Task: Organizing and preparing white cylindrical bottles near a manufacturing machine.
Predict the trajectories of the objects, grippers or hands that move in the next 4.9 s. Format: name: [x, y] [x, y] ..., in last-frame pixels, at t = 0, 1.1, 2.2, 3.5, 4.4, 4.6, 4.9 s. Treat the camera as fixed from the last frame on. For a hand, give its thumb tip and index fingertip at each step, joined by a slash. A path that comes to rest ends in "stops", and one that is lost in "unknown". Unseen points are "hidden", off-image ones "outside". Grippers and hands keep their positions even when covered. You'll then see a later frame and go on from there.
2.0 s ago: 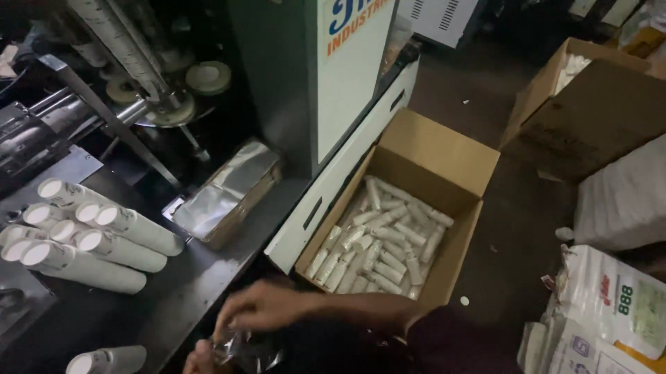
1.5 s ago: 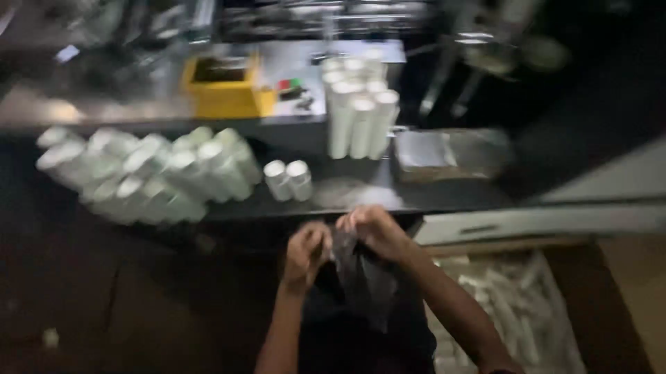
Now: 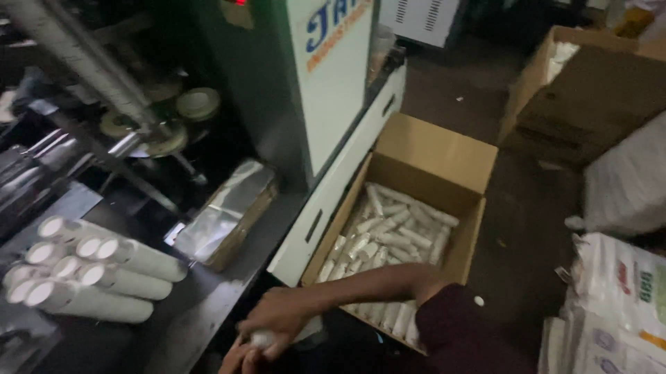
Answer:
short white cup stack: hidden hidden [140, 350] [130, 360] stops
short white cup stack: hidden hidden outside [148, 340] [141, 347] stops
white cup stack: outside outside outside outside outside outside [215, 305]
left hand: [249, 365]/[249, 356] outside outside [198, 359]/[162, 355] outside outside [204, 359]/[172, 364]

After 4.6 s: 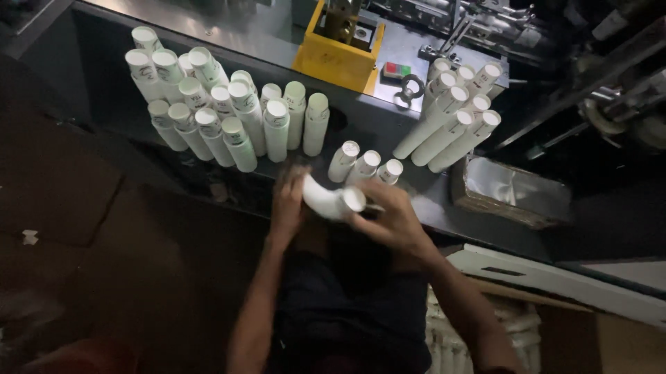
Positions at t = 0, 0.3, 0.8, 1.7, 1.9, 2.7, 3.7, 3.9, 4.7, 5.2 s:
white cup stack: [332, 199] [411, 214] [380, 226] [399, 235] [400, 235] [379, 230] [343, 204] [345, 206] [350, 211] [370, 219]
short white cup stack: hidden hidden [409, 189] [406, 197] [406, 197] [408, 192] [395, 194] [395, 194] [395, 194] [401, 192]
left hand: [312, 193]/[299, 166] [394, 234]/[381, 209] [391, 240]/[380, 216] [407, 253]/[400, 226] [405, 253]/[400, 228] [388, 244]/[379, 218] [353, 220]/[345, 193] [356, 222]/[346, 194] [363, 224]/[351, 201] [381, 232]/[369, 209]
right hand: [351, 213]/[350, 187] [396, 231]/[403, 200] [402, 206]/[409, 181] [426, 198]/[441, 178] [414, 216]/[425, 192] [403, 204]/[413, 181] [359, 171]/[359, 146] [372, 176]/[378, 146] [381, 180]/[385, 161] [394, 178]/[405, 166]

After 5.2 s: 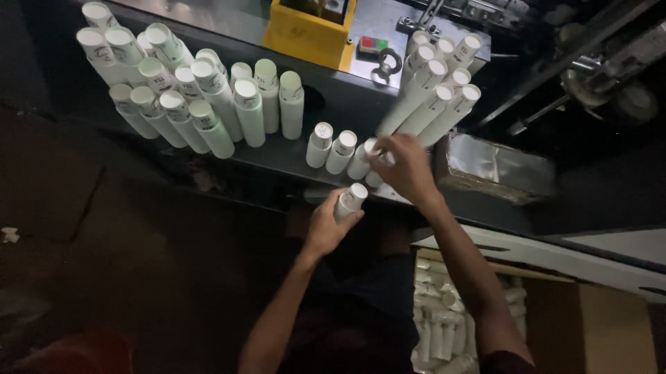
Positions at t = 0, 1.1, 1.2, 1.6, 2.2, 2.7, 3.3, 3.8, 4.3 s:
white cup stack: [350, 202] [380, 207] [383, 208] [385, 217] [394, 223] [386, 225] [360, 222] [358, 210] [409, 181]
short white cup stack: [379, 172] [384, 168] [384, 168] [395, 170] [380, 175] [386, 173] [378, 169] stops
left hand: [362, 214]/[349, 192] [389, 218]/[378, 193] [394, 223]/[386, 195] [393, 235]/[390, 207] [402, 241]/[401, 215] [394, 242]/[389, 215] [370, 236]/[362, 212] [371, 223]/[359, 200] [308, 171]/[277, 147]
right hand: [371, 158]/[381, 145] [388, 228]/[392, 192] [397, 221]/[401, 188] [389, 181]/[400, 159] [400, 195]/[406, 169] [391, 178]/[399, 154] [397, 182]/[407, 161] [379, 222]/[384, 190] [398, 193]/[407, 169]

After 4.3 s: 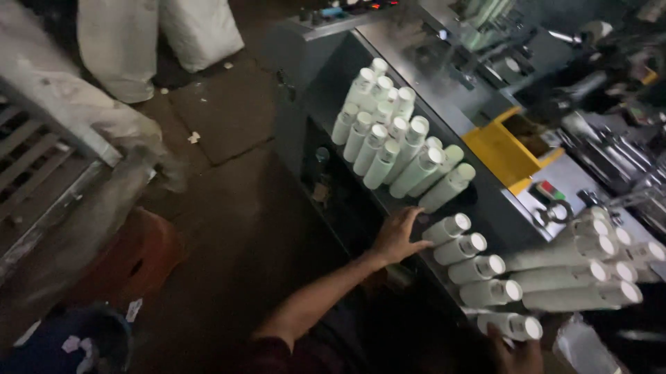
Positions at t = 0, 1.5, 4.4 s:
white cup stack: [509, 326] [560, 333] [560, 333]
left hand: [431, 243]/[422, 209] [430, 246]/[434, 221] unknown
right hand: [490, 327]/[514, 315] [490, 292]/[506, 282] [444, 323]/[464, 314]

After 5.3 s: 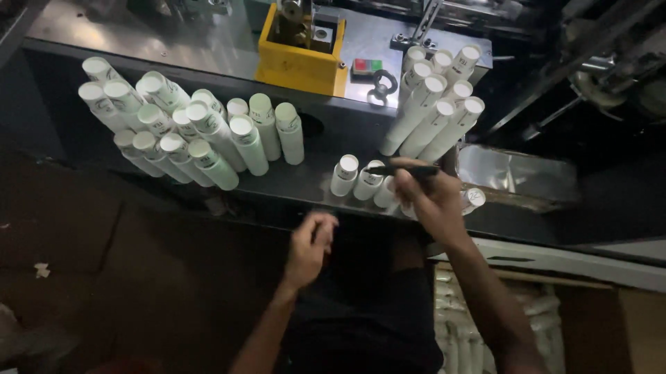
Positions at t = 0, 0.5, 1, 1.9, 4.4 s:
black marker pen: [402, 170] [372, 159] [384, 157] [372, 182] hidden
left hand: [329, 225]/[334, 226] [357, 179]/[343, 156] [352, 178]/[341, 157] [356, 192]/[341, 163] [261, 255]/[268, 228]
right hand: [411, 170]/[403, 162] [369, 163]/[364, 154] [373, 160]/[369, 152] [379, 180]/[370, 172] [473, 245]/[473, 239]

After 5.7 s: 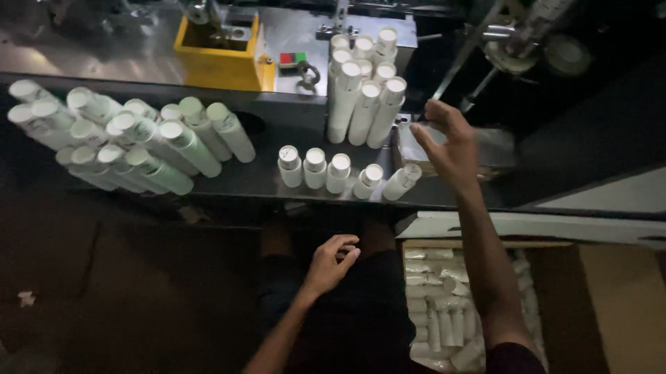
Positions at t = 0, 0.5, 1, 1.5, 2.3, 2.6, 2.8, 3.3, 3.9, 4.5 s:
white cup stack: [402, 182] [402, 182] [402, 182] [402, 182] [402, 182] [402, 182] [402, 182] [402, 182] [396, 185] [418, 255]
clear plastic sleeve: hidden hidden hidden hidden [434, 159] [409, 226] [394, 243] [397, 263] [405, 196] [413, 249]
left hand: [357, 250]/[357, 237] [335, 252]/[334, 240] [289, 187]/[279, 169] [337, 261]/[336, 249] [386, 223]/[377, 191] [398, 223]/[389, 229] [368, 222]/[366, 238] [393, 243]/[389, 250] [385, 189]/[380, 191] [391, 219]/[402, 221]
right hand: [411, 132]/[428, 106] [334, 173]/[336, 151] [334, 179]/[340, 151] [442, 125]/[453, 124] [451, 164]/[456, 162] [410, 231]/[416, 209] [409, 242]/[412, 227] [401, 257]/[398, 260] [408, 180]/[406, 174] [388, 210]/[387, 200]

